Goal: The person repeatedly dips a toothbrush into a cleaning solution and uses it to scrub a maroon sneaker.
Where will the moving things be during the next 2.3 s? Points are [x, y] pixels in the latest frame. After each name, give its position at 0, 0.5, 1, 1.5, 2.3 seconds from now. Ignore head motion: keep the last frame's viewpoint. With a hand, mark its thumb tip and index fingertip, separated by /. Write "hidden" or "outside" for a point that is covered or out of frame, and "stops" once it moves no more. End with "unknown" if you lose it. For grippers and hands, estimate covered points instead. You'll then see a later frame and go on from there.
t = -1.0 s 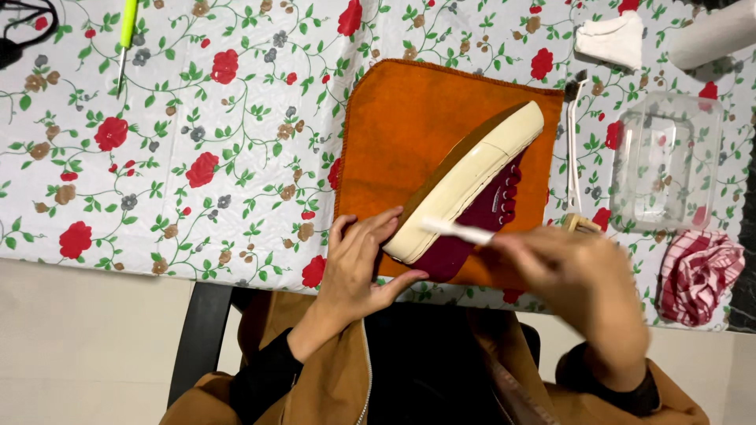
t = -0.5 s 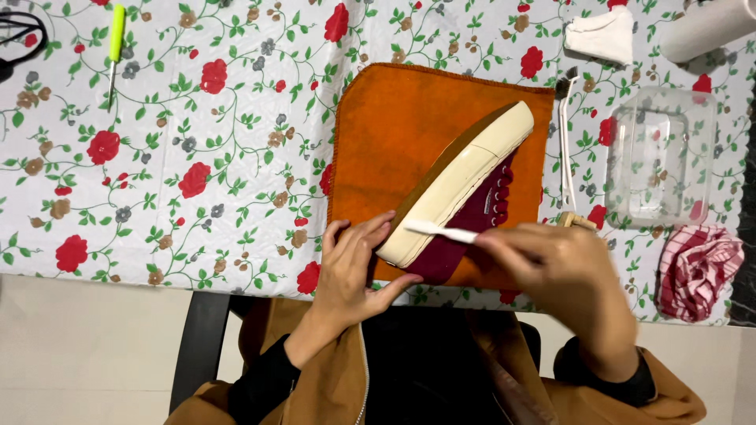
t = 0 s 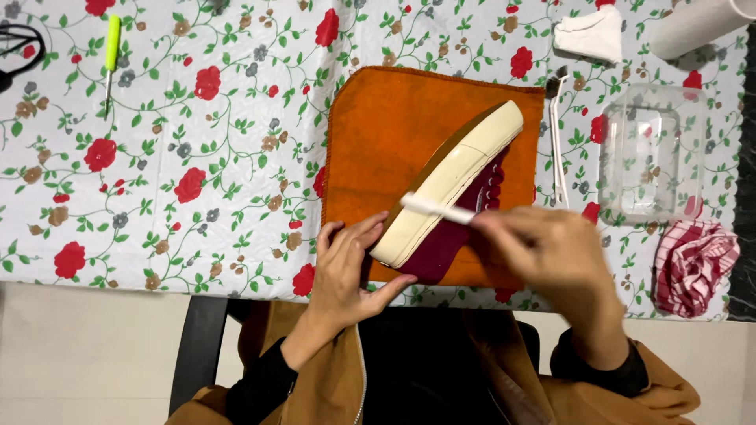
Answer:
white toothbrush: [456, 214] [483, 188] [469, 190] [443, 201] [484, 172]
right hand: [483, 221]/[473, 221] [509, 195]/[505, 199] [499, 194]/[496, 187] [460, 208]/[461, 202] [522, 180]/[515, 177]

